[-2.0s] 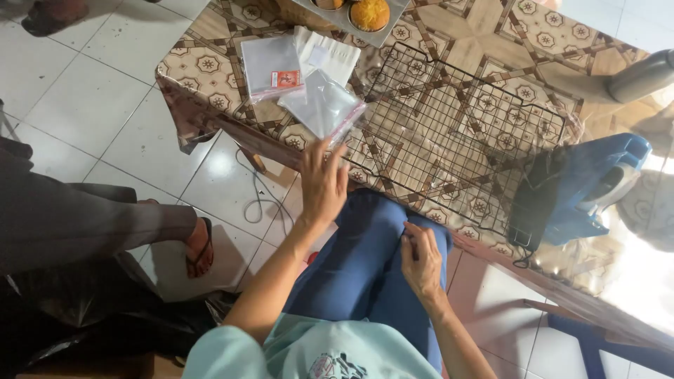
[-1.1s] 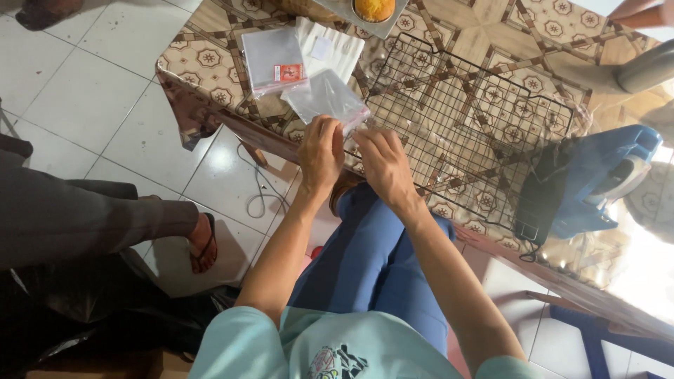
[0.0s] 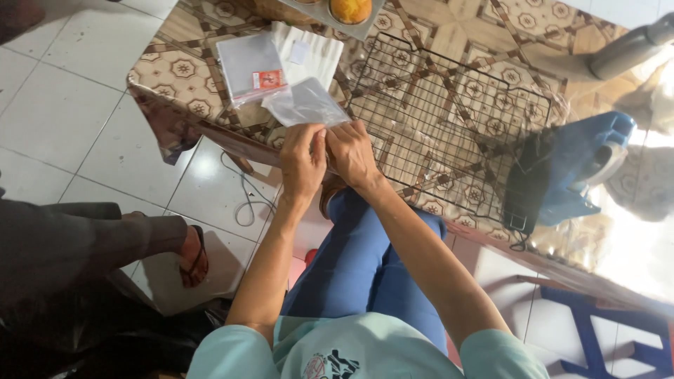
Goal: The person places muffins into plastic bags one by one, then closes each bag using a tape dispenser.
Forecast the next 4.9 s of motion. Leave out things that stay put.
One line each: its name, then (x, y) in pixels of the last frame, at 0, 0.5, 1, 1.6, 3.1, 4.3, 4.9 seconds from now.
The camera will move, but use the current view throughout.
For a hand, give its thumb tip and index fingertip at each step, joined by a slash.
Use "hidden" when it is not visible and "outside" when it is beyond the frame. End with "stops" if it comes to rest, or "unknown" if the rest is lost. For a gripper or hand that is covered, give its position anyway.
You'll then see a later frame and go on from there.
single clear plastic bag: (310, 108) (312, 107) (305, 105) (345, 124) (410, 138) (365, 147) (338, 131)
left hand: (323, 130)/(325, 127) (327, 140)/(304, 114) (314, 133)/(307, 116) (348, 129)/(339, 121) (354, 143)/(386, 111) (354, 116)/(359, 109) (330, 98)/(334, 107)
right hand: (323, 140)/(331, 147) (327, 135)/(326, 138) (329, 133)/(327, 136) (376, 98)/(369, 98) (429, 138)/(430, 146) (353, 167)/(343, 144) (336, 168)/(318, 130)

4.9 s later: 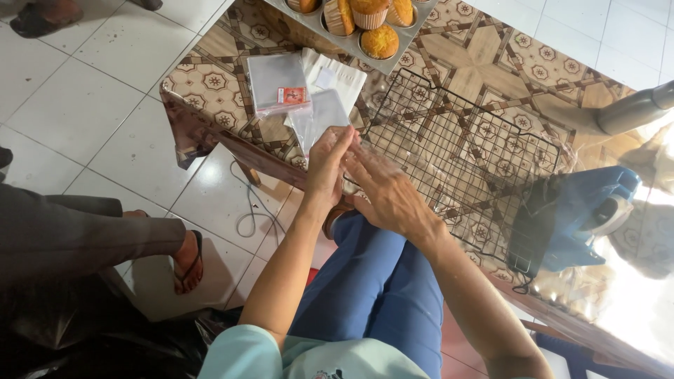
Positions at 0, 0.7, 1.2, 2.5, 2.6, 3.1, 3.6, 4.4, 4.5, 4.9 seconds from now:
single clear plastic bag: (358, 158) (308, 134) (302, 125) (390, 161) (396, 165) (419, 178) (421, 178) (424, 183) stops
golden muffin in paper liner: (370, 12) (370, 12) (369, 5) (422, 188) (427, 190) (432, 186) (437, 187) (427, 188) stops
left hand: (352, 127)/(355, 135) (281, 106)/(292, 109) (271, 99)/(284, 103) (356, 142)/(371, 138) (370, 144)/(383, 141) (421, 168)/(416, 153) (429, 178)/(352, 126) (406, 160)/(414, 145) (412, 161)/(423, 149) (414, 167)/(429, 158)
right hand: (351, 193)/(338, 155) (370, 54)/(396, 8) (360, 30)/outside (400, 211)/(464, 161) (403, 210)/(473, 165) (413, 207)/(462, 177) (417, 206)/(463, 174) (414, 206)/(463, 172) (409, 204)/(461, 170) (416, 215)/(461, 176)

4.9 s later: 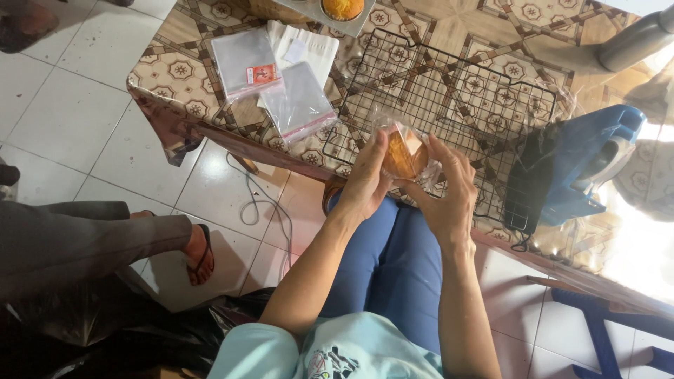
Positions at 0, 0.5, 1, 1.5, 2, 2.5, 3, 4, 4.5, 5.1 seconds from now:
single clear plastic bag: (401, 147) (404, 152) (408, 157) (402, 155) (397, 158) (402, 164) (416, 175) (424, 170) (431, 182) (433, 185)
golden muffin in paper liner: (403, 154) (406, 153) (408, 154) (403, 153) (394, 155) (404, 161) (420, 174) (424, 164) (433, 186) (435, 189)
left hand: (384, 133)/(404, 122) (394, 146)/(408, 148) (403, 153)/(406, 142) (395, 153)/(405, 130) (357, 134)/(391, 116) (382, 158)/(401, 126) (377, 140)/(396, 134) (411, 166)/(416, 158) (431, 163)/(433, 159) (445, 160)/(436, 158)
right hand: (394, 184)/(434, 136) (393, 175)/(428, 140) (393, 177)/(428, 141) (392, 173)/(421, 138) (398, 183)/(427, 171) (413, 177)/(415, 158) (422, 190)/(430, 170) (443, 187)/(436, 156) (460, 163)/(448, 171) (466, 160)/(445, 166)

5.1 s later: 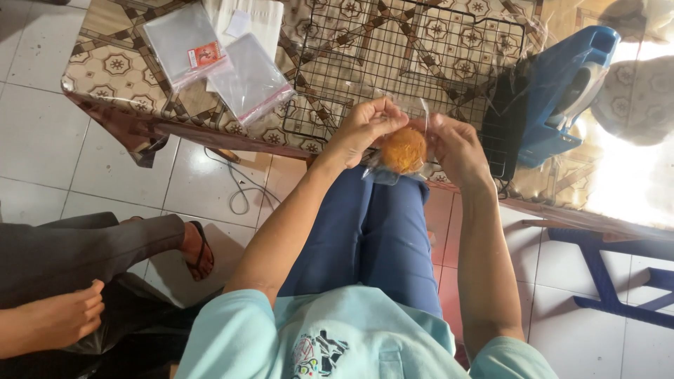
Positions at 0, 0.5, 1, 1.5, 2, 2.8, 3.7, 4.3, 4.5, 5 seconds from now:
single clear plastic bag: (401, 145) (403, 134) (426, 104) (414, 113) (402, 123) (417, 136) (407, 148) (406, 137) (406, 138) (419, 123)
golden muffin in paper liner: (403, 149) (401, 137) (418, 105) (412, 112) (397, 125) (414, 143) (405, 152) (408, 146) (409, 144) (412, 120)
left hand: (409, 117)/(400, 116) (401, 95)/(398, 93) (387, 125)/(385, 125) (381, 104)/(385, 108) (402, 123)/(383, 95) (374, 120)/(420, 110) (412, 137)/(415, 93) (409, 124)/(403, 121) (407, 116)/(401, 104) (385, 107)/(402, 98)
right hand: (431, 114)/(411, 123) (433, 118)/(424, 129) (459, 107)/(443, 113) (451, 120)/(441, 112) (409, 134)/(409, 118) (450, 121)/(441, 127) (423, 139)/(421, 133) (425, 127)/(429, 124) (427, 126)/(431, 123) (438, 133)/(441, 132)

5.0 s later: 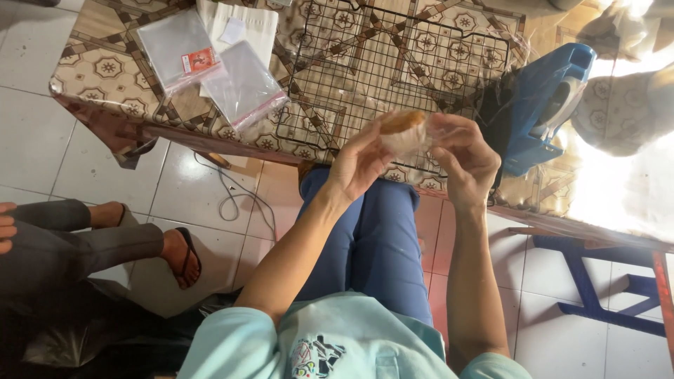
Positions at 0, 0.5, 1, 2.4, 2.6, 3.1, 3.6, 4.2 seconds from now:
single clear plastic bag: (411, 135) (413, 142) (405, 151) (393, 130) (401, 127) (400, 126) (395, 158) (392, 162)
golden muffin in paper liner: (404, 132) (409, 134) (400, 142) (392, 130) (394, 126) (398, 129) (395, 160) (390, 170)
left hand: (379, 118)/(395, 111) (403, 155)/(384, 95) (386, 128)/(393, 104) (404, 136)/(356, 96) (408, 142)/(361, 94) (417, 161)/(386, 105) (387, 140)/(389, 156) (393, 134)/(398, 139)
right hand: (429, 144)/(432, 144) (426, 150)/(413, 140) (407, 155)/(411, 159) (407, 152)/(415, 135) (405, 149)/(413, 135) (414, 141)/(410, 130) (415, 140)/(406, 144) (401, 142)/(396, 151)

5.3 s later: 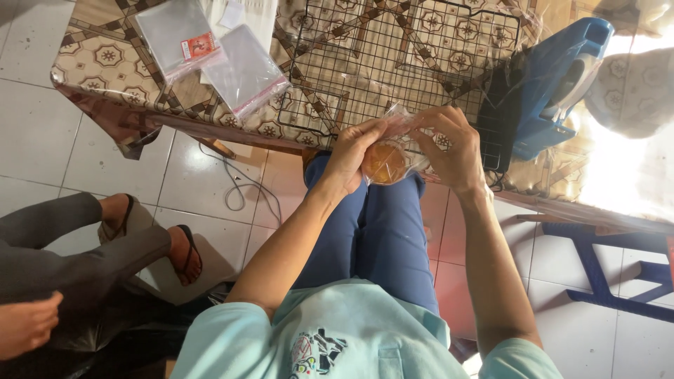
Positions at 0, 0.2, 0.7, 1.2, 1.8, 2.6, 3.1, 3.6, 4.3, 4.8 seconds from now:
single clear plastic bag: (392, 149) (392, 150) (386, 152) (384, 155) (383, 152) (385, 154) (385, 157) (382, 155) stops
golden muffin in paper liner: (385, 162) (386, 163) (381, 164) (379, 166) (377, 164) (380, 165) (380, 168) (376, 168) stops
left hand: (386, 122)/(395, 118) (388, 123)/(399, 119) (381, 117)/(395, 113) (379, 126)/(394, 121) (378, 120)/(394, 117) (379, 122)/(396, 118) (381, 127)/(397, 121) (375, 125)/(393, 122) (380, 129)/(396, 122) (373, 126)/(391, 125)

